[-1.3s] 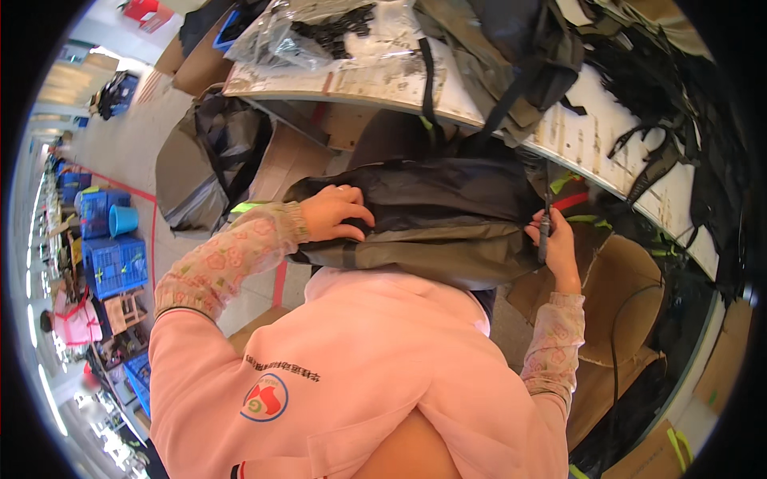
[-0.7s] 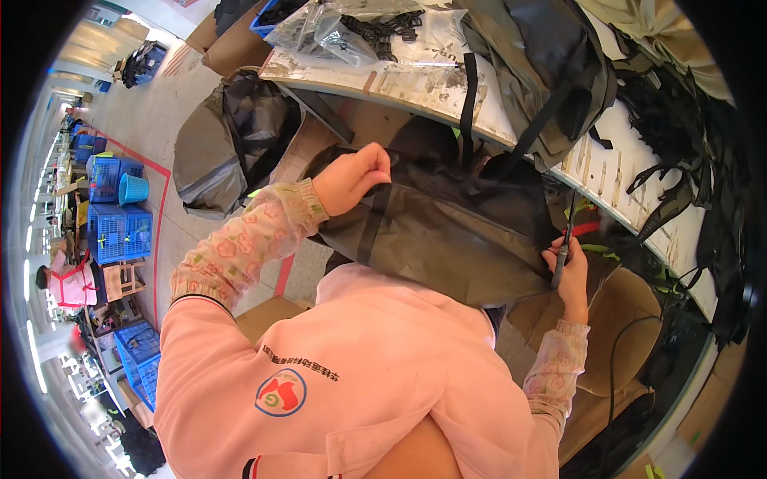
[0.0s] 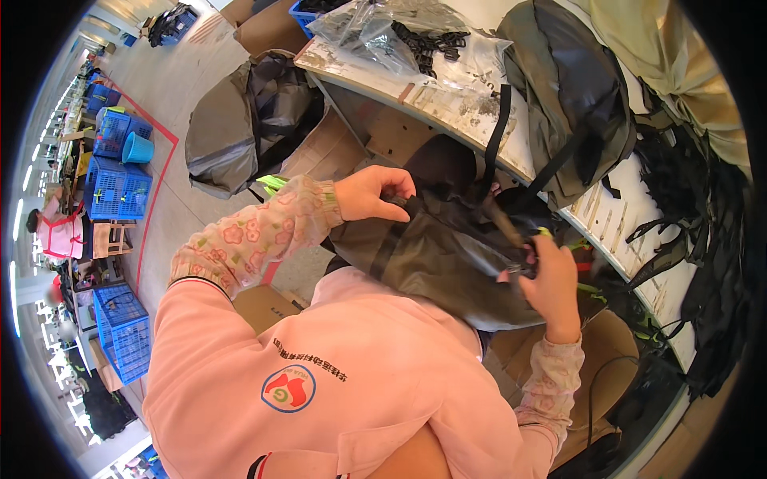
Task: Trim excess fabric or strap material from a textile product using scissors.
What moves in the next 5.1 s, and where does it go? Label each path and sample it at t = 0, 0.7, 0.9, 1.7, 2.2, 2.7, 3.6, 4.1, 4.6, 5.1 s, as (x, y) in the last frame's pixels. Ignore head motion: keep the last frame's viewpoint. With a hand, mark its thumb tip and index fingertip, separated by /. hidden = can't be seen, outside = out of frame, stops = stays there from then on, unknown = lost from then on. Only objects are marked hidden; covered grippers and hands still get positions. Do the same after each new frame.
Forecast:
olive and black fabric bag: (437, 251) (429, 256) (429, 257) (430, 257) (445, 247) (458, 217) (462, 219) (479, 220) (467, 225) (434, 237)
large metal scissors: (518, 243) (466, 235) (467, 237) (468, 237) (553, 262) (540, 313) (552, 299) (560, 299) (559, 291) (488, 232)
left hand: (408, 221)/(406, 205) (415, 226)/(416, 215) (414, 227)/(416, 216) (415, 234)/(417, 222) (410, 189)/(410, 178) (400, 171)/(398, 150) (370, 231)/(381, 218) (365, 186)/(368, 182) (379, 221)/(385, 198) (418, 233)/(430, 213)
right hand: (512, 277)/(535, 251) (467, 270)/(490, 238) (469, 271)/(497, 248) (471, 276)/(499, 250) (530, 285)/(551, 276) (520, 321)/(535, 309) (529, 305)/(541, 300) (537, 308)/(546, 302) (544, 293)/(556, 287) (493, 271)/(522, 234)

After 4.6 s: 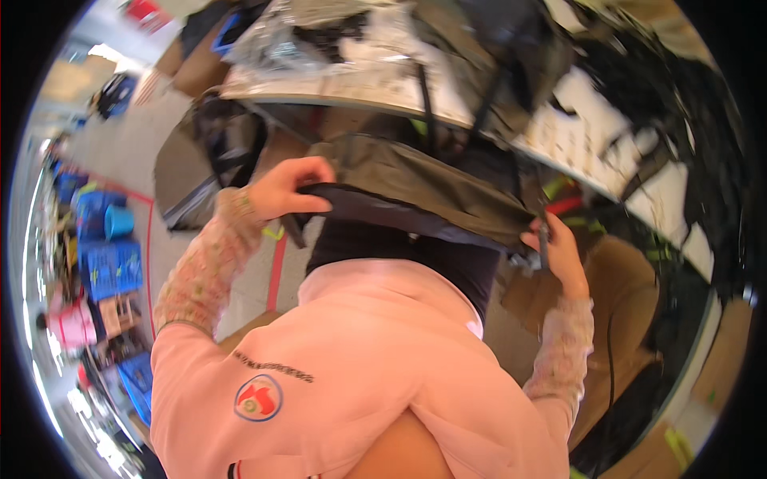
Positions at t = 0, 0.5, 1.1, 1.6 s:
olive and black fabric bag: (417, 192) (378, 211) (381, 212) (401, 183)
large metal scissors: (542, 230) (432, 190) (438, 194) (529, 229)
left hand: (326, 213)/(326, 191) (360, 212)/(367, 190) (365, 220)/(375, 197) (312, 161)/(318, 142)
right hand: (526, 237)/(537, 227) (452, 227)/(466, 180) (465, 219)/(465, 191) (508, 253)/(526, 228)

